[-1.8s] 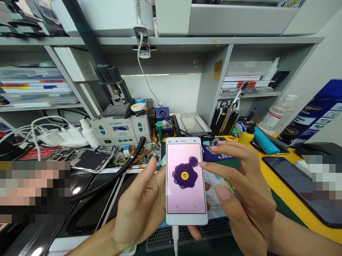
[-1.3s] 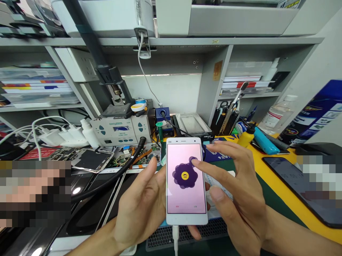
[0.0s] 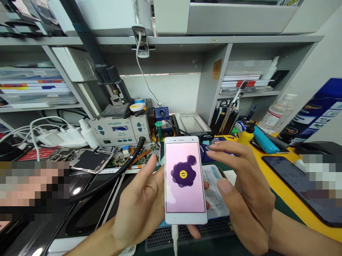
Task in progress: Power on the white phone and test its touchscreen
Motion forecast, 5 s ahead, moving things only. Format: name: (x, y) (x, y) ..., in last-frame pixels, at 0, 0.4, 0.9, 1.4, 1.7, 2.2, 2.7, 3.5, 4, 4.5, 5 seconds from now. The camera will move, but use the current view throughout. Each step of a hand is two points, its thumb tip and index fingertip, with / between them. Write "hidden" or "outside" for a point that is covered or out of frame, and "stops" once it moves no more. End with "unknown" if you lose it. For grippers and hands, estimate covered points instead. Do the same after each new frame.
white smartphone with charging cable: (184, 178) (182, 159) (183, 165) (182, 167) (183, 168) (182, 167) (184, 168) stops
left hand: (159, 157)/(202, 166) (167, 141)/(198, 148) (174, 151)/(203, 160) (168, 152)/(196, 157) (169, 150)/(194, 155) (169, 152)/(195, 157) (171, 152)/(197, 158) (171, 153)/(192, 154) (173, 153)/(195, 156) stops
right hand: (223, 182)/(210, 157) (227, 166)/(215, 146) (228, 180)/(215, 154) (213, 178)/(200, 150) (209, 178)/(198, 149) (215, 181)/(206, 149) (211, 178)/(202, 148) (213, 178)/(205, 146) (212, 177)/(205, 144) (213, 175)/(203, 143) (212, 175)/(202, 144)

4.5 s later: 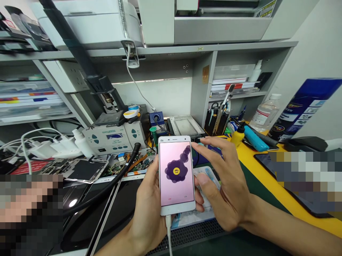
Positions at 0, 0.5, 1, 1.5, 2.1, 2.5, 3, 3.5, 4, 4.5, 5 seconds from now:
left hand: (166, 159)/(191, 161) (166, 159)/(189, 159) (166, 159)/(189, 160) (167, 160)/(189, 163) (165, 158)/(191, 165) (165, 158)/(190, 164) (165, 158)/(191, 164) (165, 160)/(187, 161) (164, 156)/(182, 155) stops
right hand: (203, 178)/(192, 148) (202, 178)/(191, 148) (200, 178)/(190, 148) (205, 178)/(196, 147) (205, 178)/(192, 150) (204, 177)/(192, 149) (208, 177)/(196, 149) (212, 193)/(193, 181) (206, 196)/(187, 185) (209, 197)/(191, 194) (208, 199)/(189, 189)

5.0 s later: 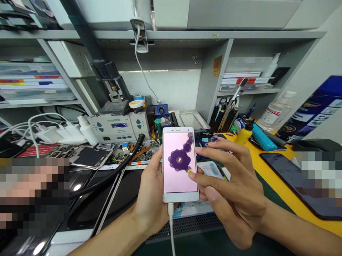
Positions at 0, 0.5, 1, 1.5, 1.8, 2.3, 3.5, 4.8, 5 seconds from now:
white smartphone with charging cable: (180, 164) (180, 163) (180, 163) (180, 163) (180, 163) (180, 163) (179, 163) (188, 172) (189, 173)
left hand: (171, 148)/(190, 147) (168, 148)/(195, 151) (169, 148)/(192, 149) (169, 146)/(193, 149) (169, 147)/(192, 151) (169, 148)/(191, 152) (169, 148)/(191, 150) (176, 150)/(188, 148) (177, 151)/(186, 148)
right hand: (215, 192)/(196, 181) (219, 193)/(200, 190) (220, 194)/(200, 189) (220, 194)/(201, 193) (220, 194)/(201, 191) (221, 198)/(205, 200) (219, 197)/(199, 194) (212, 190)/(196, 159) (208, 192)/(193, 158)

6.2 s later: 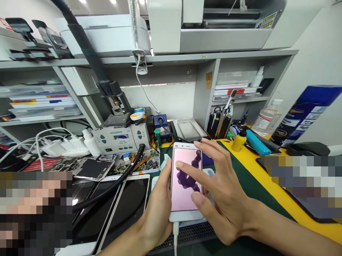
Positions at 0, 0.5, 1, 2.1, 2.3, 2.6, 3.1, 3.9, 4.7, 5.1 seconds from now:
white smartphone with charging cable: (187, 181) (188, 180) (188, 181) (188, 181) (189, 181) (189, 182) (190, 183) (188, 181) (183, 175) (183, 175)
right hand: (198, 193)/(183, 165) (201, 193)/(187, 163) (199, 191)/(187, 159) (201, 184)/(192, 155) (200, 185)/(189, 156) (194, 185)/(182, 155) (199, 183)/(188, 153) (206, 181)/(195, 154) (200, 208)/(184, 189) (202, 212)/(186, 194)

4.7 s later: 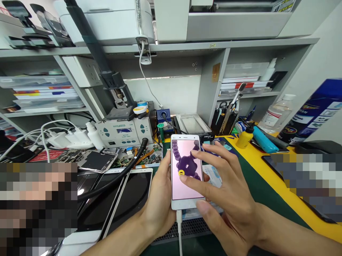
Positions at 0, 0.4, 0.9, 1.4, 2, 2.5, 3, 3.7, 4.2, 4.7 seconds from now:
right hand: (205, 204)/(189, 183) (207, 207)/(191, 189) (205, 206)/(188, 185) (206, 209)/(188, 192) (205, 210)/(188, 193) (203, 212)/(185, 191) (204, 216)/(187, 198) (206, 218)/(188, 202) (203, 223)/(182, 197) (204, 221)/(182, 199)

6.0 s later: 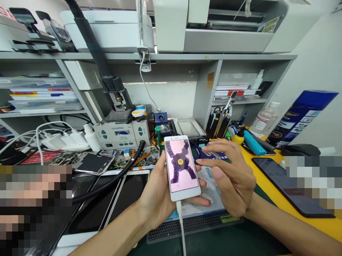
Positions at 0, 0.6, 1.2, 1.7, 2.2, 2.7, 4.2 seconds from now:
left hand: (172, 151)/(197, 158) (169, 152)/(193, 153) (172, 152)/(194, 153) (174, 154)/(192, 153) (172, 152)/(192, 152) (170, 152)/(191, 154) (171, 152)/(191, 157)
right hand: (217, 171)/(201, 166) (211, 173)/(194, 166) (208, 187)/(191, 170) (191, 197)/(177, 172) (204, 193)/(188, 171) (206, 192)/(192, 186) (212, 195)/(199, 197)

